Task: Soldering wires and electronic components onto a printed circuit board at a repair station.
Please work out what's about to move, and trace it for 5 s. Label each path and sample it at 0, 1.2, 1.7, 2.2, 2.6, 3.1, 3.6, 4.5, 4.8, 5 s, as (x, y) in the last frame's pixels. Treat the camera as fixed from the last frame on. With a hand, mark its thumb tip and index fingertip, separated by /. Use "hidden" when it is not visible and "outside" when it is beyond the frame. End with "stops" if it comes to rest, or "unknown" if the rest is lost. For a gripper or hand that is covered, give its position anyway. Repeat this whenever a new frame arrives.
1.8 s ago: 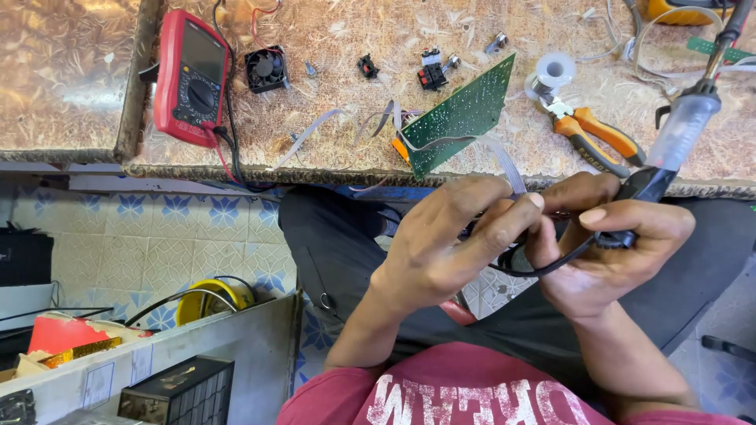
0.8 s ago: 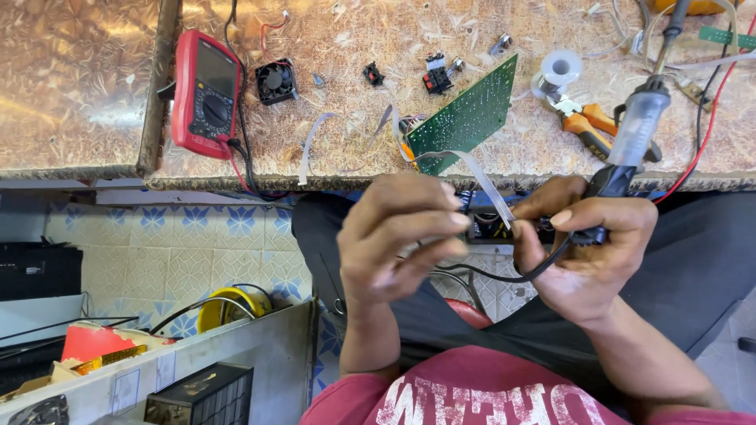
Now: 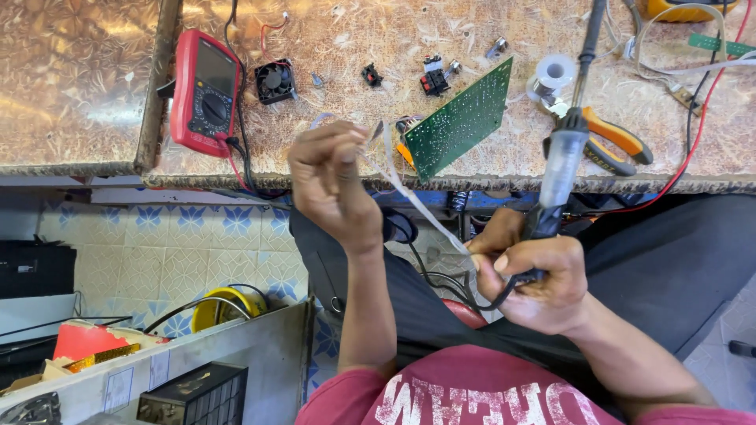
soldering iron with clear and black handle: (563, 163) (637, 141) (619, 131) (706, 182) (707, 190) (707, 194) (703, 175) (682, 145) (686, 144) (696, 151)
white ribbon cable: (404, 192) (413, 121) (422, 119) stops
left hand: (343, 145)/(351, 140) (503, 214)/(517, 204) (502, 211)/(511, 206) (512, 210)/(515, 202) (513, 211)/(518, 200) (515, 217)/(523, 205) (517, 217)/(521, 211) (513, 224)/(513, 224) (512, 217)/(515, 218) (513, 217)/(517, 214)
right hand: (483, 262)/(510, 267) (508, 228)/(564, 223) (511, 222)/(564, 212) (528, 221)/(579, 234) (535, 217)/(584, 235) (541, 209)/(576, 237) (532, 220)/(579, 232) (521, 230)/(561, 236) (531, 215)/(590, 222) (536, 212)/(591, 222)

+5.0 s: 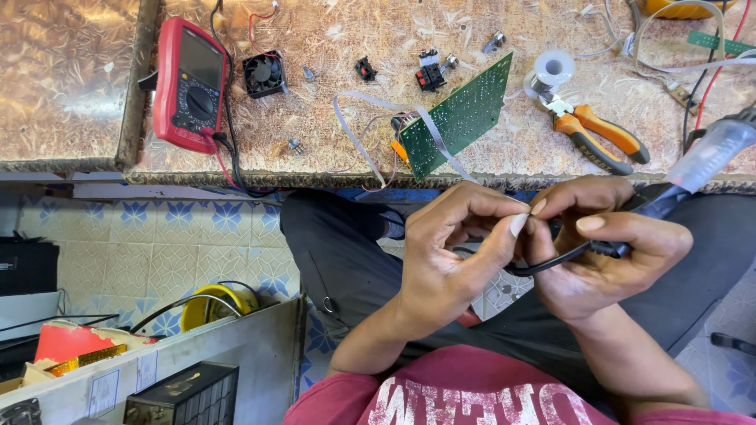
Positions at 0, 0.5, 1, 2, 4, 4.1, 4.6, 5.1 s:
soldering iron with clear and black handle: (711, 153) (646, 142) (650, 145) (648, 149) hidden hidden hidden hidden
white ribbon cable: (426, 116) (425, 117) (424, 118) (423, 120) (90, 303) (83, 298) (32, 269) (316, 275)
left hand: (517, 220)/(521, 216) (513, 219)/(517, 218) (509, 216)/(510, 214) (502, 210)/(504, 209) (118, 281)/(138, 285) (105, 285)/(128, 290) (50, 337)/(74, 331) (260, 307)/(267, 301)
right hand: (539, 214)/(598, 226) (531, 220)/(574, 209) (520, 217)/(577, 216) (519, 228)/(547, 218) unknown

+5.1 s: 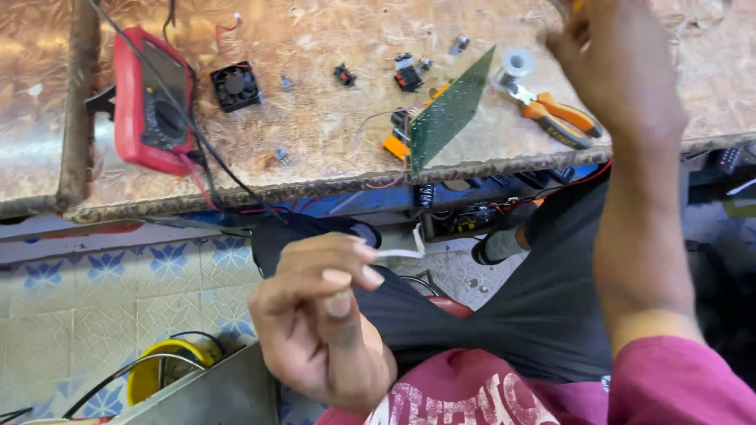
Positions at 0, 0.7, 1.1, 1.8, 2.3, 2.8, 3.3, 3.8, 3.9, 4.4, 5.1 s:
white ribbon cable: (396, 253) (383, 210) (357, 213) (360, 217) (357, 220) (353, 218) (352, 217) (374, 218) (378, 219) (389, 220) (418, 214)
orange-handled cutting pliers: (553, 116) (600, 137) (512, 237) (511, 243) (509, 244) (505, 229) (491, 209) (567, 155) (565, 151) (594, 128) (594, 128)
left hand: (338, 292)/(339, 287) (466, 171)/(476, 180) (467, 207)/(478, 200) (464, 227)/(479, 215) (462, 230)/(478, 221) (459, 215)/(468, 203) (464, 200)/(468, 192) (482, 194)/(480, 192) (484, 193)/(480, 192) (500, 188)/(500, 188) (519, 193)/(525, 188)
right hand: (535, 64)/(563, 29) (611, 137)/(580, 162) (503, 257)/(497, 251) (506, 262)/(486, 236) (505, 262)/(485, 234) (482, 246)/(486, 222) (485, 214)/(477, 199) (561, 172)/(583, 149) (560, 166)/(588, 142) (546, 160)/(540, 157) (529, 191)/(528, 190)

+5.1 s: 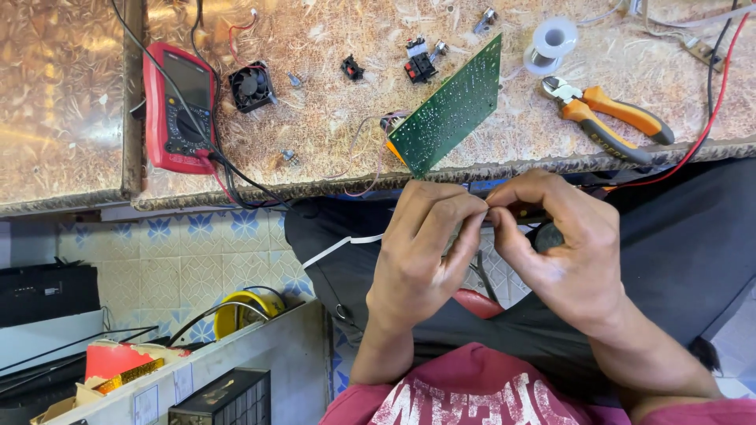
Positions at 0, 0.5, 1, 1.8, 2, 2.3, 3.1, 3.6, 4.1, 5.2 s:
white ribbon cable: (369, 238) (367, 239) (368, 237) (373, 224) (372, 223) (373, 223) (371, 222) (372, 223) (370, 224) (369, 232)
left hand: (477, 211)/(479, 206) (476, 216)/(478, 212) (476, 212)/(481, 208) (468, 201)/(472, 200) (470, 198)/(474, 193) (466, 196)/(473, 191) (463, 192)/(470, 189) (465, 192)/(474, 191) (464, 190)/(472, 191) (466, 196)/(472, 195)
right hand: (498, 205)/(496, 203) (495, 208)/(494, 210) (501, 206)/(500, 208) (483, 194)/(491, 193) (485, 191)/(481, 194) (483, 188)/(480, 195) (477, 184)/(478, 188) (479, 182)/(479, 188) (479, 182)/(477, 186) (472, 185)/(475, 189)

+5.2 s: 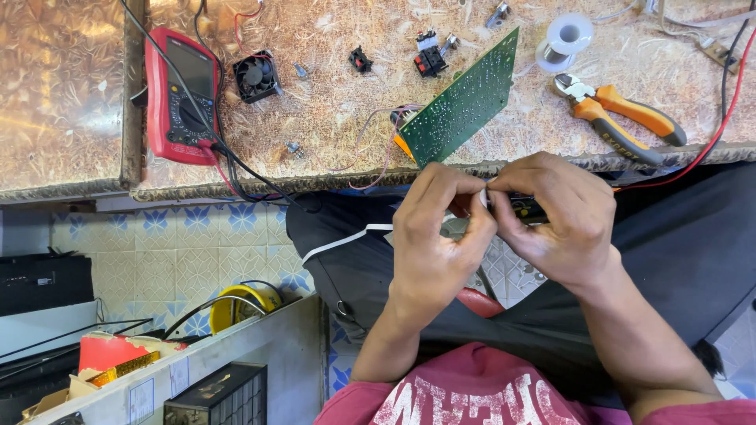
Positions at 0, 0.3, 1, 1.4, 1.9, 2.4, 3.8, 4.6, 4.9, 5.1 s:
white ribbon cable: (379, 227) (381, 230) (387, 231) (382, 243) (382, 245) (388, 240) (411, 230) (385, 249) (375, 252) (375, 249)
orange-handled cutting pliers: (611, 116) (611, 116) (611, 116) (611, 116) (611, 116) (611, 116) (611, 116) (615, 104) (638, 148) (532, 192)
short thin white wire: hidden hidden (515, 201) (525, 227) (501, 217) (501, 222) (500, 214) (461, 220) (439, 226) (438, 225)
left hand: (480, 192)/(486, 191) (488, 197)/(495, 198) (524, 225)/(507, 188) (520, 237)/(509, 226) (505, 221)/(497, 215) (517, 220)/(501, 220) (526, 217)/(523, 216) (486, 211)/(491, 214) (463, 214)/(473, 216) (457, 215)/(470, 218)
right hand: (486, 180)/(489, 185) (500, 186)/(501, 191) (538, 188)/(539, 189) (573, 172)/(573, 176) (516, 217)/(502, 200) (520, 209)/(510, 200) (546, 178)/(539, 183) (610, 118)/(633, 104) (585, 156)/(583, 142) (487, 179)/(511, 174)

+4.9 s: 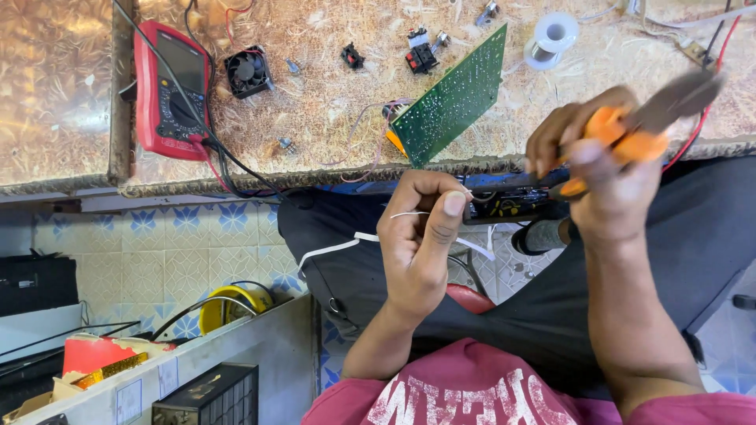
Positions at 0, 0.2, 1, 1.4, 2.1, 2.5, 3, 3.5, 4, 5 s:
white ribbon cable: (369, 237) (368, 235) (375, 236) (376, 242) (368, 237) (383, 238) (384, 238) (386, 247) (376, 249) (388, 219)
orange-handled cutting pliers: (622, 136) (521, 180) (507, 181) (502, 199) (530, 189) (512, 196) (506, 204) (514, 227) (538, 200) (625, 221)
short thin white wire: (431, 211) (430, 210) (441, 214) (450, 227) (434, 234) (450, 227) (457, 222) (485, 256) (474, 237) (480, 212)
left hand: (455, 198)/(465, 201) (448, 200)/(461, 204) (464, 203)/(469, 216) (482, 213)/(490, 220) (459, 230)/(477, 239) (475, 224)/(481, 241) (482, 217)/(497, 229) (494, 257)/(508, 262) (466, 235)/(487, 251) (486, 209)/(498, 232)
right hand: (572, 142)/(570, 130) (478, 168)/(501, 162) (472, 152)/(503, 148) (457, 202)/(477, 195) (479, 182)/(489, 182) (486, 166)/(485, 161) (463, 211)/(467, 187) (461, 236)/(463, 214) (485, 207)/(477, 194) (541, 202)/(544, 194)

